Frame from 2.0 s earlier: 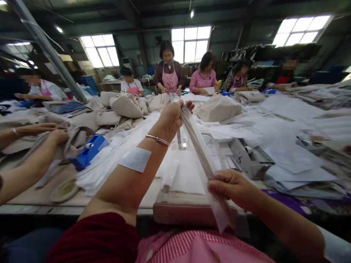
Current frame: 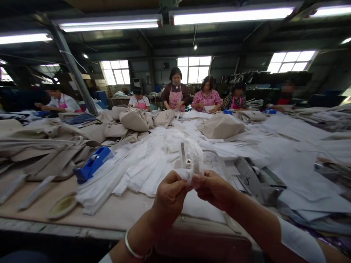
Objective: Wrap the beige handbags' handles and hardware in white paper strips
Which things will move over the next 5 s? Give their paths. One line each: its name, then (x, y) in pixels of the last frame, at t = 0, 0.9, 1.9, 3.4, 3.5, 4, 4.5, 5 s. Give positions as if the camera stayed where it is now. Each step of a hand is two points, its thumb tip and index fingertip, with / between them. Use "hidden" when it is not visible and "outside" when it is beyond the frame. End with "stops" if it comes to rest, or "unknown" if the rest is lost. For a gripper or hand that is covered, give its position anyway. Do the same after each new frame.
strap in white paper sleeve: (191, 164) (189, 168) (185, 171) (186, 169) (184, 170) (184, 172) (183, 166) (181, 170)
left hand: (190, 187)/(194, 193) (191, 185)/(190, 196) (194, 189)/(192, 191) (189, 180)/(187, 184) (189, 183)/(185, 186) (187, 172)/(183, 176) (191, 175)/(185, 177) (187, 172)/(184, 175)
right hand: (194, 177)/(199, 186) (192, 174)/(196, 185) (185, 175)/(191, 180) (188, 167)/(194, 173) (187, 171)/(193, 173) (187, 169)/(194, 178) (182, 168)/(184, 173) (185, 163)/(190, 172)

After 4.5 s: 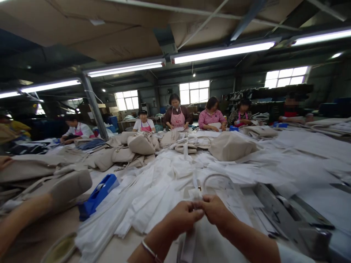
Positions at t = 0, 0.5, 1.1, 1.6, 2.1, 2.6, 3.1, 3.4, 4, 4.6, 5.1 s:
strap in white paper sleeve: (195, 199) (193, 203) (192, 222) (201, 222) (202, 231) (207, 236) (207, 237) (207, 234) (206, 235) (203, 235) (212, 246)
left hand: (205, 213)/(199, 215) (200, 206)/(197, 210) (196, 240)/(185, 249) (200, 230)/(196, 237) (202, 236)/(200, 243) (203, 244)/(199, 242) (210, 250)/(210, 259) (210, 252)/(211, 257) (208, 253)/outside (204, 250)/(209, 245) (208, 260)/(213, 257)
right hand: (193, 203)/(197, 209) (197, 194)/(203, 206) (201, 204)/(206, 208) unknown

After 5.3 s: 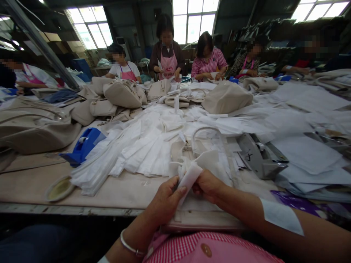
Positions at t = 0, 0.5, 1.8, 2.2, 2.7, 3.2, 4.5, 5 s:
strap in white paper sleeve: (189, 180) (185, 176) (185, 181) (179, 169) (180, 170) (177, 170) (171, 170) (173, 168)
flat metal strip tool: hidden hidden hidden hidden (228, 154) (230, 159) (188, 179) (182, 175)
left hand: (185, 188)/(190, 184) (183, 185)/(186, 187) (187, 186)/(184, 187) (184, 178)/(180, 179) (186, 179)/(180, 181) (181, 179)/(179, 180) (176, 180)/(175, 179) (178, 181)/(172, 167)
right hand: (186, 176)/(189, 179) (188, 188)/(187, 192) (190, 183)/(183, 172) (247, 167)/(244, 167) (224, 165)/(227, 161) (231, 152)/(229, 156) (198, 181)/(197, 187) (186, 177)/(183, 181)

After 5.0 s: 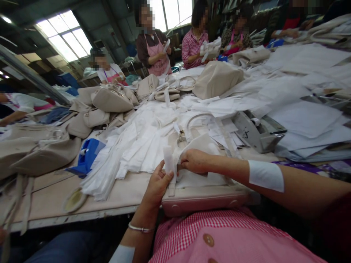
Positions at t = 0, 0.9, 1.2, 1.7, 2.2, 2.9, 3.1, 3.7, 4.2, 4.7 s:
strap in white paper sleeve: (169, 161) (172, 162) (174, 162) (175, 166) (177, 163) (174, 173) (174, 174) (172, 174) stops
flat metal strip tool: (180, 166) (168, 169) (163, 170) (165, 175) (164, 171) (165, 171) (166, 169) (170, 174) stops
left hand: (175, 172)/(170, 160) (175, 177)/(164, 160) (178, 174)/(173, 169) (178, 176)/(177, 180) (179, 175)/(179, 179) (177, 177)/(176, 185) (178, 177)/(178, 184) (178, 174)/(180, 183) (178, 174)/(175, 186) (179, 173)/(177, 184)
right hand: (183, 166)/(182, 171) (167, 170)/(168, 176) (171, 170)/(169, 175) (179, 178)/(179, 178) (179, 173)/(181, 177) (171, 171)/(172, 175) (171, 171)/(172, 174) (165, 172)/(169, 171) (166, 173)/(173, 170) (173, 177)/(177, 177)

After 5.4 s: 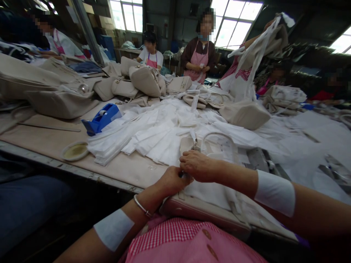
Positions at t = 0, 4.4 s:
strap in white paper sleeve: (185, 175) (197, 168)
flat metal strip tool: (182, 174) (292, 206)
right hand: (187, 173)/(187, 173) (289, 193)/(287, 201)

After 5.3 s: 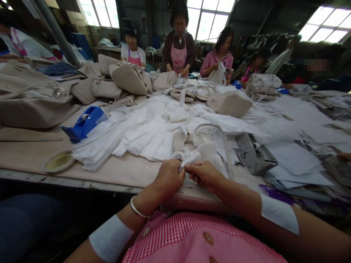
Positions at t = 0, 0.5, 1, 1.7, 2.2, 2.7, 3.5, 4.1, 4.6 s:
beige handbag: (200, 177) (200, 177) (200, 177) (200, 177) (200, 177) (198, 170) (214, 175) stops
strap in white paper sleeve: (186, 161) (188, 162) (188, 161) (191, 161) (193, 165) (194, 160) (196, 150) hidden hidden
strap in white paper sleeve: (226, 161) (226, 161) (226, 161) (226, 161) (226, 161) (226, 161) (235, 160) (219, 154) (221, 142)
left hand: (183, 168)/(182, 173) (183, 170)/(183, 172) (188, 167)/(192, 170) (188, 169)/(183, 167) (189, 161)/(187, 161) unknown
right hand: (184, 166)/(189, 173) (184, 168)/(190, 174) (188, 167)/(192, 173) (199, 166)/(193, 164) (205, 167)/(199, 161) (222, 165)/(218, 157) (253, 172)/(243, 165) (236, 185)/(226, 195) (236, 159)/(222, 170)

